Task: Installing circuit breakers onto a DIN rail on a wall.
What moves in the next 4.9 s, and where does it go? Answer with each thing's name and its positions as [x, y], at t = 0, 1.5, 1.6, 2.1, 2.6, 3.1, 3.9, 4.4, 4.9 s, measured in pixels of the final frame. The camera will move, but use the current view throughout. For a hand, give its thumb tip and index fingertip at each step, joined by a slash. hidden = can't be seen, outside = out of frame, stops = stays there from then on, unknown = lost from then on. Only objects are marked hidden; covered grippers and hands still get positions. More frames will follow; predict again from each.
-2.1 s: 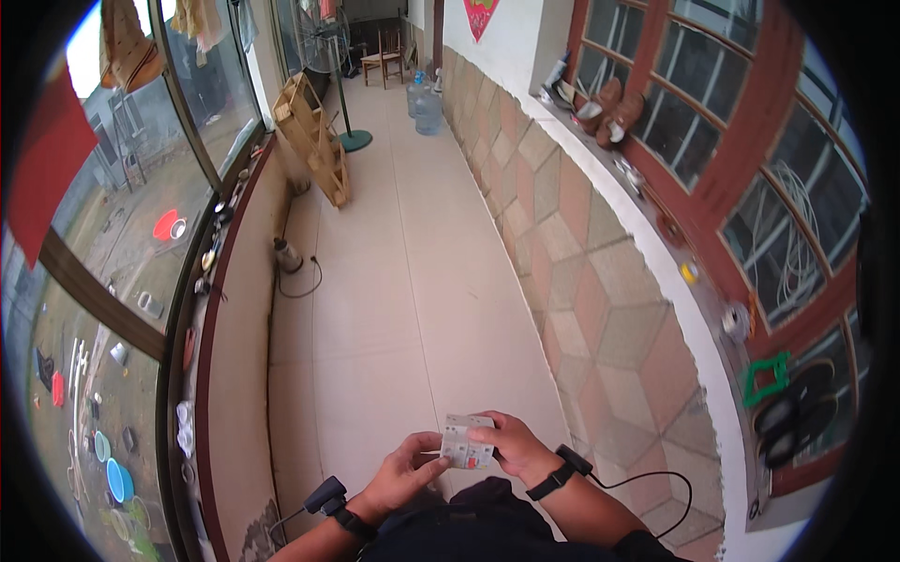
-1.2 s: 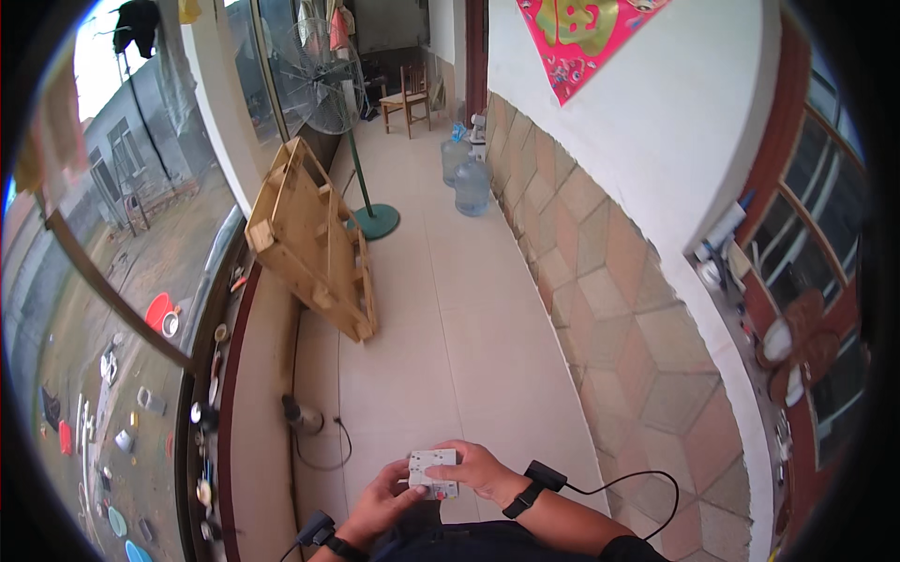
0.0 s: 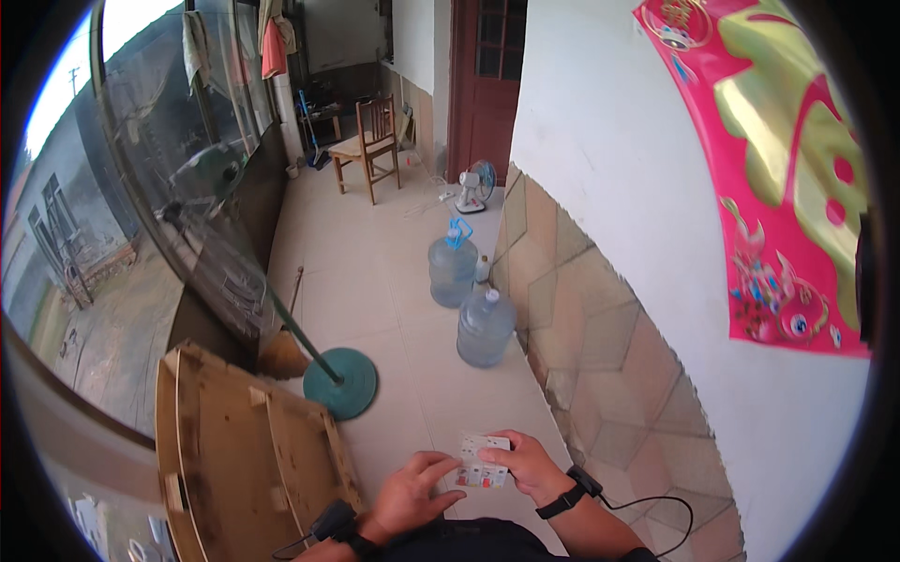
cream circuit breaker: [470, 461] [350, 152] [342, 148] [311, 128] [299, 120] [301, 116] [334, 100] [351, 88] [361, 81]
light grey circuit breaker with red switch: [495, 462] [360, 151] [351, 147] [319, 128] [306, 119] [306, 116] [337, 99] [355, 87] [364, 80]
left hand: [463, 494]/[461, 462] [346, 153]/[345, 153] [338, 148]/[336, 150] [313, 128]/[308, 129] [301, 121]/[297, 121] [302, 114]/[301, 118] [333, 98]/[335, 102] [352, 86]/[352, 89] [361, 80]/[361, 84]
right hand: [483, 453]/[482, 440] [355, 146]/[356, 150] [345, 143]/[346, 148] [315, 123]/[315, 129] [303, 115]/[304, 121] [303, 113]/[306, 117] [335, 96]/[339, 101] [352, 86]/[355, 89] [362, 79]/[364, 82]

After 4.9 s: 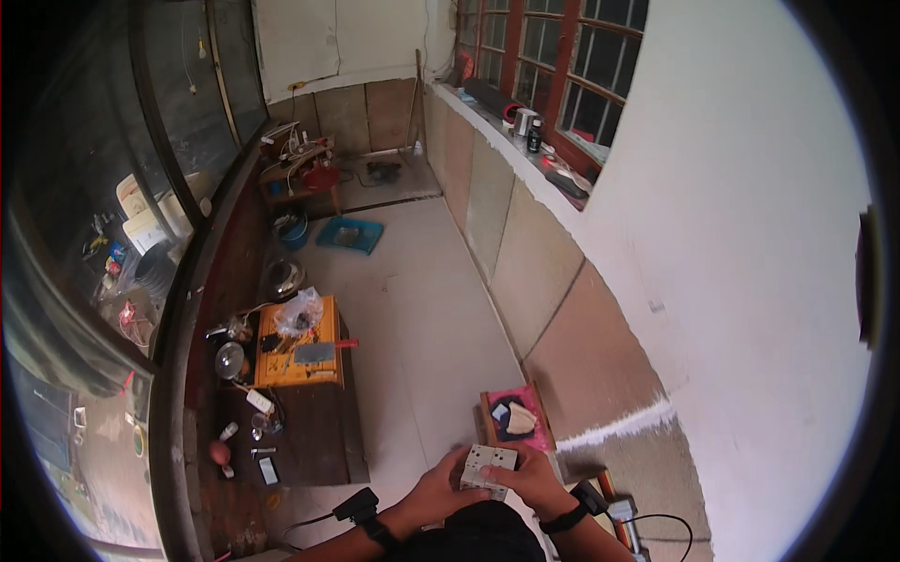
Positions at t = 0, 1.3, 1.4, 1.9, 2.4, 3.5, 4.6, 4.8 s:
cream circuit breaker: [475, 466] [402, 161] [402, 150] [390, 126] [362, 118] [334, 111] stops
light grey circuit breaker with red switch: [501, 469] [414, 159] [413, 149] [401, 125] [391, 108] [378, 98] stops
left hand: [488, 494]/[468, 451] [409, 157]/[405, 166] [407, 144]/[404, 153] [394, 123]/[392, 130] [367, 116]/[361, 121] [336, 109]/[332, 112] stops
right hand: [486, 470]/[490, 452] [409, 153]/[414, 158] [408, 145]/[411, 149] [397, 121]/[399, 125] [389, 104]/[389, 109] [375, 95]/[378, 100] stops

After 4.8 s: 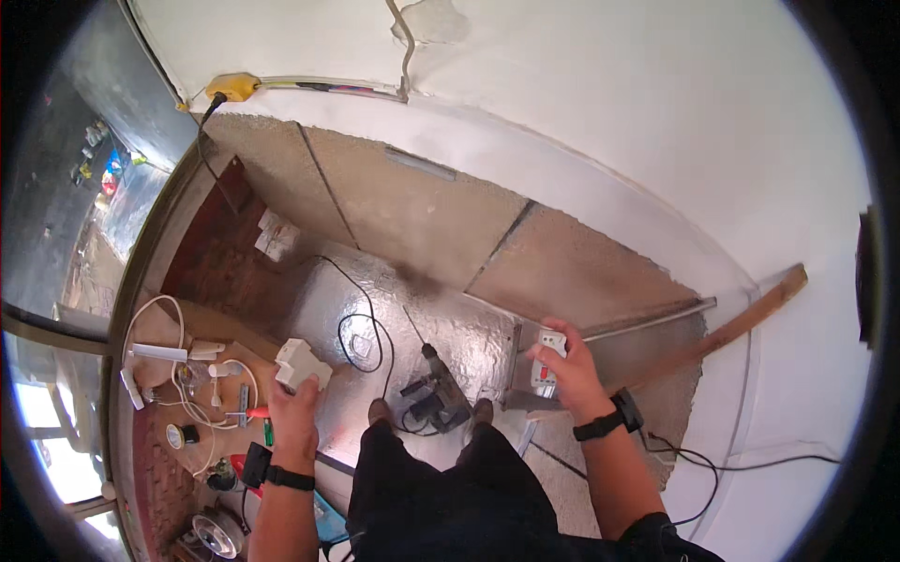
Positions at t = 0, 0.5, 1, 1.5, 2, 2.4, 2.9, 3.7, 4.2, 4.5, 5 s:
cream circuit breaker: [302, 367] [338, 204] [364, 156] [370, 154] [367, 152] [376, 157] [375, 153] [374, 154] [375, 154] [372, 149] [352, 178]
light grey circuit breaker with red switch: [548, 360] [534, 236] [537, 225] stops
left hand: [313, 379]/[294, 358] [350, 216]/[323, 202] [374, 167]/[345, 150] [380, 163]/[345, 143] [375, 159]/[346, 140] [385, 165]/[355, 146] [388, 161]/[354, 142] [389, 164]/[358, 143] [390, 163]/[363, 145] [383, 159]/[357, 148] [335, 185]/[358, 175]
right hand: [539, 350]/[544, 327] [516, 251]/[533, 211] [525, 239]/[544, 200] [525, 238]/[551, 191] [524, 236]/[552, 192] [523, 238]/[548, 194] [524, 238]/[544, 198] [523, 234]/[541, 197] [524, 232]/[541, 196] stops

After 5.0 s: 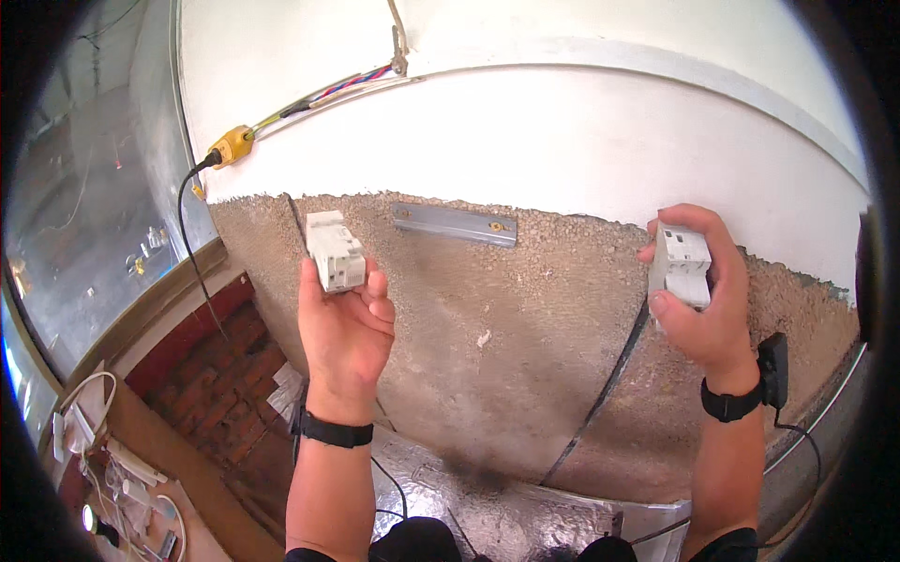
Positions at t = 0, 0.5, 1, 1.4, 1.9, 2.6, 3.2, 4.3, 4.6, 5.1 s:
cream circuit breaker: [335, 253] [343, 277] [353, 296] [357, 314] [352, 317] [375, 272] [387, 277] [444, 243] [439, 237] [438, 230]
light grey circuit breaker with red switch: [679, 270] [678, 268] [679, 267] [676, 266] [589, 338] [432, 325] [444, 323] [541, 345] [582, 340] [581, 342]
left hand: [307, 263]/[342, 245] [319, 282]/[369, 270] [324, 293]/[388, 279] [322, 302]/[392, 287] [312, 304]/[358, 289] [359, 269]/[380, 254] [375, 277]/[387, 255] [472, 262]/[415, 241] [473, 253]/[409, 233] [469, 242]/[406, 223]
right hand: [653, 298]/[664, 218] [655, 297]/[666, 217] [653, 295]/[663, 217] [653, 289]/[662, 222] [559, 359]/[570, 319] [405, 322]/[418, 282] [414, 323]/[431, 288] [533, 319]/[531, 280] [578, 323]/[572, 283] [568, 336]/[563, 303]

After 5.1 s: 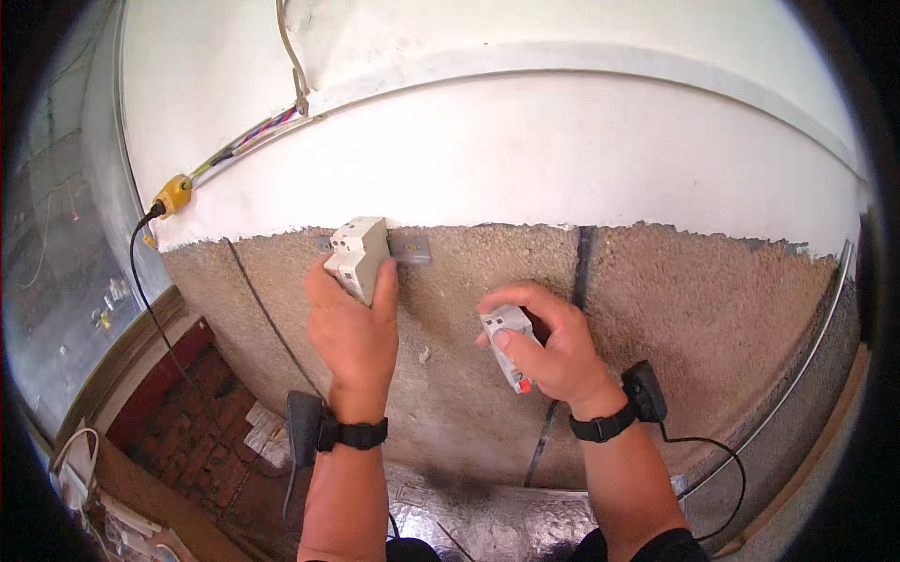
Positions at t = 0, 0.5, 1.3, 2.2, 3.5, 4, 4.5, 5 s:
cream circuit breaker: [359, 259] [342, 260] [329, 261] [328, 257] [313, 265] [299, 192] [297, 330] [312, 316]
left hand: [390, 265]/[328, 255] [372, 268]/[313, 260] [349, 277]/[304, 267] [348, 263]/[308, 253] [329, 268]/[296, 258] [318, 199]/[274, 190] [257, 330]/[292, 304] [270, 315]/[308, 292]

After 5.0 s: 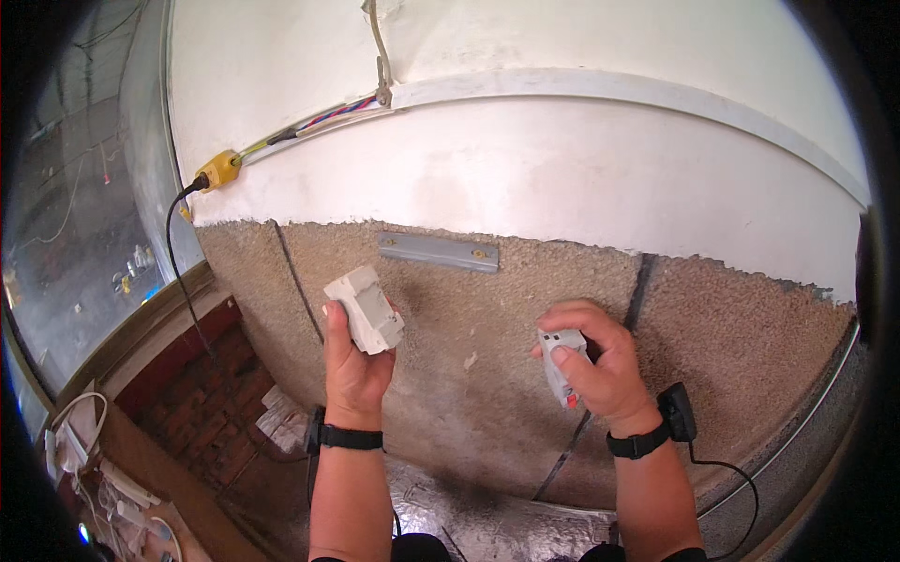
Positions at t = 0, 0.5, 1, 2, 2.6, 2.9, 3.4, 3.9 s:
cream circuit breaker: [366, 309] [406, 277] [447, 273] [433, 261] [416, 258] [412, 258] stops
left hand: [323, 304]/[363, 284] [413, 279]/[382, 265] [472, 277]/[423, 265] [464, 264]/[410, 249] [445, 262]/[394, 247] [439, 263]/[389, 247] stops

